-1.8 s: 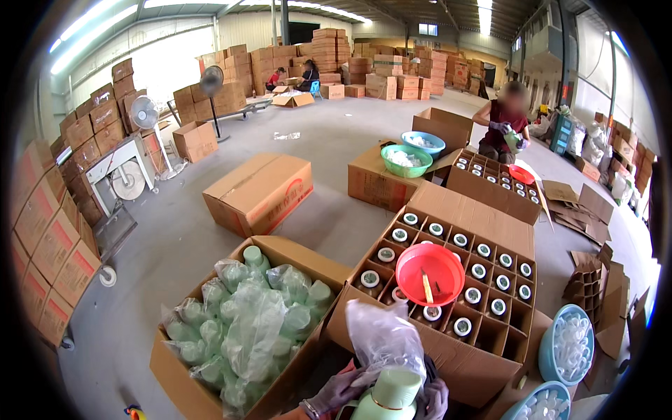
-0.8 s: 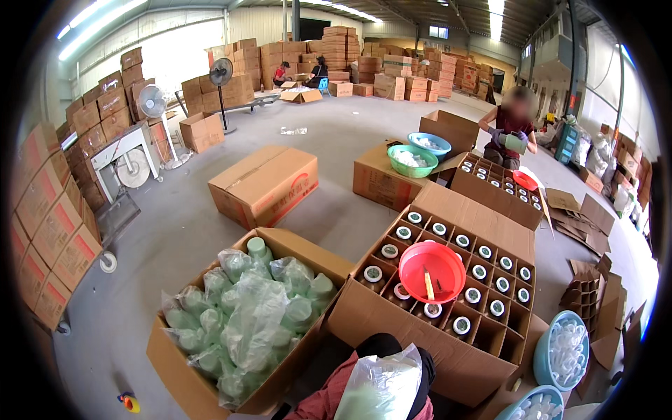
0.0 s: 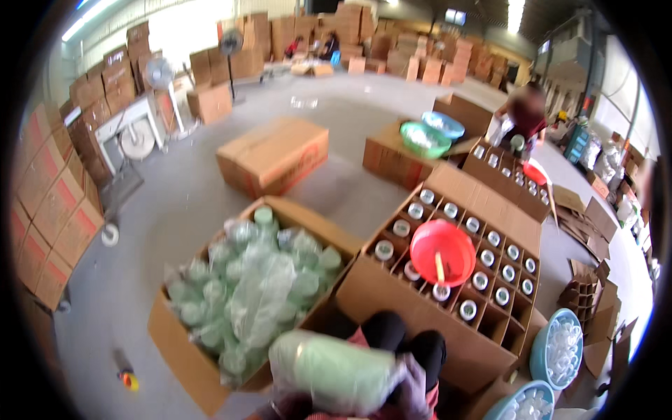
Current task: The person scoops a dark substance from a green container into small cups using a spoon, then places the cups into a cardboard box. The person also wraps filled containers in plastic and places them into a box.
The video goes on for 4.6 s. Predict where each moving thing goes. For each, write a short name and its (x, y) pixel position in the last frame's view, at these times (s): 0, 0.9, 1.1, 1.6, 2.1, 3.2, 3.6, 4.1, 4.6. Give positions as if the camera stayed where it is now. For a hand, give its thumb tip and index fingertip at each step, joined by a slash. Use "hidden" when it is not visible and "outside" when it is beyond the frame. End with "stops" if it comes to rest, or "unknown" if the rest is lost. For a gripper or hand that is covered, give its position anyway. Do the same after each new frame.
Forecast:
green thermos flask: (336, 373) (271, 234) (277, 239) (278, 246) (276, 238) (283, 251) stops
clear plastic bag: (336, 373) (264, 236) (275, 240) (276, 246) (274, 238) (282, 249) stops
green thermos flask: (267, 225) (267, 225) (267, 225) (267, 225) (267, 225) (267, 225) (259, 233) (261, 227) (293, 190)
green thermos cup lid: (264, 216) (264, 216) (264, 216) (264, 216) (264, 216) (264, 216) (256, 229) (255, 221) (287, 151)
left hand: (316, 401)/(321, 390) (281, 246)/(280, 247) (288, 255)/(282, 259) (288, 264)/(282, 266) (289, 235)/(283, 230) (235, 200)/(237, 203) (243, 233)/(242, 235) (241, 231)/(240, 228) (259, 181)/(266, 169)
right hand: (394, 365)/(390, 364) (353, 274)/(352, 260) (355, 272)/(355, 260) (353, 272)/(353, 261) (352, 271)/(353, 260) (352, 270)/(351, 258) (356, 275)/(354, 261) (352, 273)/(352, 259) (352, 244)/(366, 213)

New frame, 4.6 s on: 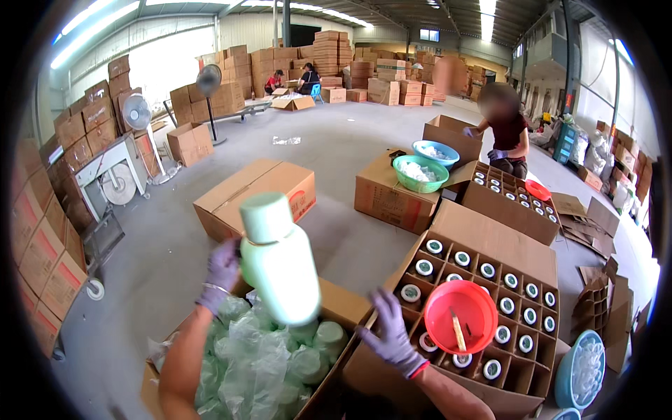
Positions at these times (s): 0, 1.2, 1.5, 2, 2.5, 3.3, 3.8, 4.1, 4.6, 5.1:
green thermos flask: (279, 268) outside outside outside (462, 416) (476, 412) (491, 408) (468, 402) (458, 401) (442, 396)
green thermos cup lid: (267, 216) (478, 311) (477, 300) (483, 308) stops
knife with pale handle: (460, 330) (460, 330) (467, 362) outside outside outside outside outside outside (468, 337)
left hand: (237, 254)/(243, 239) outside outside outside/(461, 415) outside outside outside/(463, 409) outside/(430, 403) outside/(424, 401) (415, 414)/(387, 376)
right hand: (360, 329)/(373, 292) (470, 314)/(478, 303) (449, 322)/(450, 317) outside outside outside outside outside outside (470, 341)/(468, 348)

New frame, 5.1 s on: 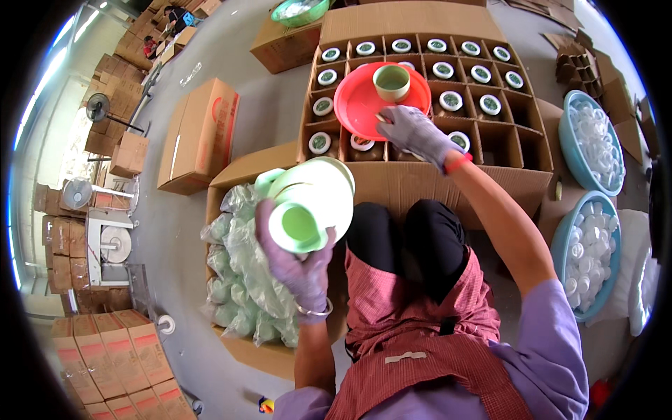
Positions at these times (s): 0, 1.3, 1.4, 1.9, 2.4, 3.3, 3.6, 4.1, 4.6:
green thermos flask: (313, 199) (422, 302) (419, 300) (425, 299) (421, 287) (425, 289) (425, 289) (425, 289) (373, 317)
knife with pale handle: (384, 120) (367, 111) stops
round green thermos base: hidden (417, 268) (411, 263) (426, 203) (511, 141) (518, 142) stops
silver glass thermos liner: hidden hidden hidden hidden hidden (443, 138) (401, 168) (400, 226) hidden
left hand: (331, 230)/(267, 204) (422, 286)/(429, 234) (419, 274)/(421, 221) (433, 253)/(446, 218) (431, 255)/(440, 227) (409, 150)/(425, 134) (349, 159)/(389, 144) (375, 221)/(379, 180) (323, 321)/(324, 290)
right hand: (380, 122)/(389, 131) (435, 278)/(432, 247) (424, 260)/(429, 228) (422, 222)/(411, 187) (492, 125)/(504, 109) (464, 150)/(454, 113) (428, 199)/(427, 147) (473, 252)/(461, 227) (432, 336)/(424, 307)

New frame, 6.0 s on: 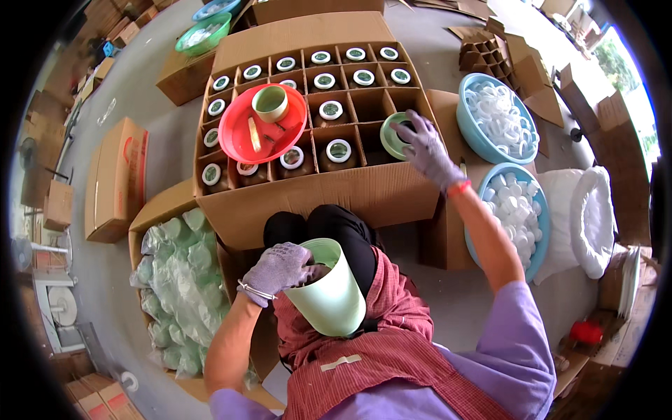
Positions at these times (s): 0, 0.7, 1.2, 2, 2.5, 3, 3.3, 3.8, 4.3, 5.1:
green thermos flask: (326, 291) (319, 292) (327, 304) (343, 318) (319, 287) (331, 254) (323, 245) (297, 248) (267, 266) (271, 278)
round green thermos base: (402, 135) (293, 236) (317, 268) (353, 307) (366, 258) (390, 231) (388, 226) (345, 219) (278, 236) (295, 256)
small red-handled metal tool: (274, 134) (274, 134) (274, 134) (274, 134) (274, 134) (274, 134) (274, 134) (274, 134) (282, 139) (305, 258)
left hand: (322, 269)/(305, 262) (303, 271)/(298, 235) (327, 292)/(318, 262) (340, 286)/(350, 277) (289, 273)/(297, 261) (303, 250)/(308, 231) (310, 250)/(316, 230) (268, 243)/(271, 230) (231, 271)/(240, 265) (240, 250)/(258, 258)
right hand: (400, 161)/(392, 144) (323, 201)/(319, 194) (301, 261)/(289, 249) (369, 340)/(336, 312) (371, 250)/(350, 215) (359, 220)/(357, 184) (373, 186)/(352, 191) (338, 200)/(328, 170) (293, 142)/(287, 133) (307, 249)/(295, 246)

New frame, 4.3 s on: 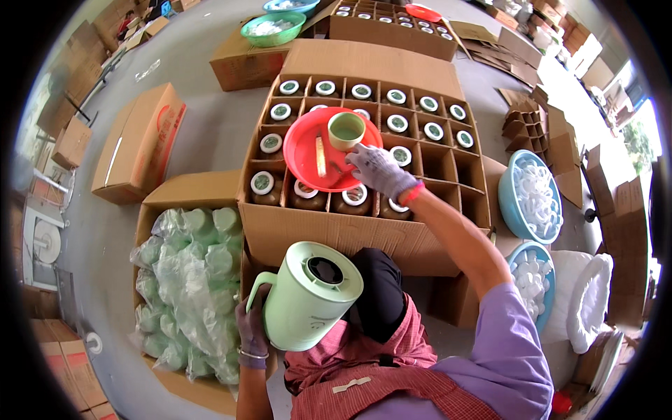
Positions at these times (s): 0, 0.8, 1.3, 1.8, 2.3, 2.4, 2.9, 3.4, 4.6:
green thermos flask: (310, 299) (312, 312) (356, 330) (336, 322) (341, 287) (346, 283) (358, 296) (288, 254) (360, 311)
green thermos cup lid: (346, 131) (346, 131) (346, 131) (346, 131) (346, 131) (346, 131) (346, 131) (346, 131) (385, 234)
round green thermos base: (324, 271) (339, 293) (356, 294) (312, 282) (282, 258) (280, 262) (299, 295) (228, 269) (339, 364)
small red-handled metal tool: (344, 169) (367, 307) (362, 249) hidden hidden hidden (346, 164) stops
white thermos stopper: hidden hidden hidden hidden hidden (509, 282) (445, 297) hidden hidden
left hand: (263, 293)/(271, 288) (279, 274)/(294, 286) (313, 326)/(307, 304) (293, 323)/(298, 314) (311, 320)/(322, 306) (313, 316)/(325, 310) (325, 331)/(334, 328) (292, 298)/(296, 286) (310, 309)/(312, 284)
right hand: (354, 175)/(351, 165) (367, 297)/(359, 293) (363, 250)/(358, 243) (378, 170)/(376, 166) (504, 293)/(516, 279) (497, 294)/(512, 274) (406, 340)/(424, 286) (363, 224)/(354, 197) (376, 223)/(363, 226)

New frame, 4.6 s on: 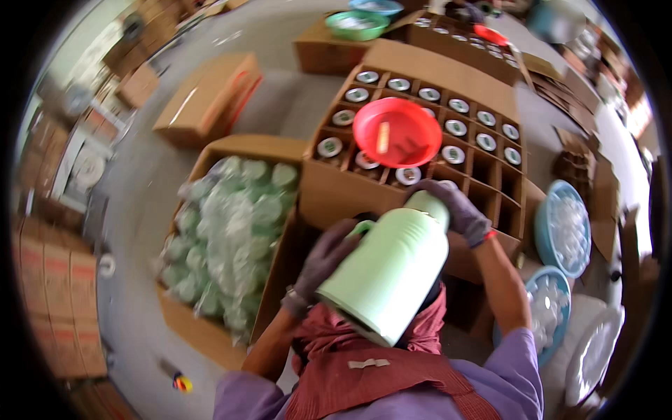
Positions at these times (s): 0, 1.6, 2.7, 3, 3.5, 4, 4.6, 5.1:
green thermos flask: (388, 273) (382, 307) (301, 316) (199, 213) (214, 161) (191, 196) hidden hidden
green thermos cup lid: (427, 209) (391, 264) (241, 312) (165, 235) (209, 154) (187, 193) hidden hidden
clear plastic bag: (231, 236) (377, 210) (287, 315) (202, 214) (212, 159) (189, 195) hidden hidden
cardboard box of green thermoses: (231, 241) (231, 241) (231, 241) (231, 241) (231, 241) (207, 224) (209, 257) (217, 239)
left hand: (345, 259)/(354, 236) (338, 224)/(339, 219) (285, 335)/(288, 317) (210, 248)/(211, 243) (225, 182)/(222, 179) (254, 301)/(258, 297) (213, 296)/(209, 294) (209, 288)/(200, 286)
right hand: (422, 193)/(411, 195) (431, 216)/(440, 200) (364, 320)/(356, 310) (262, 190)/(251, 180) (331, 161)/(314, 142) (304, 134)/(311, 134) (303, 219)/(297, 202) (270, 222)/(264, 203)

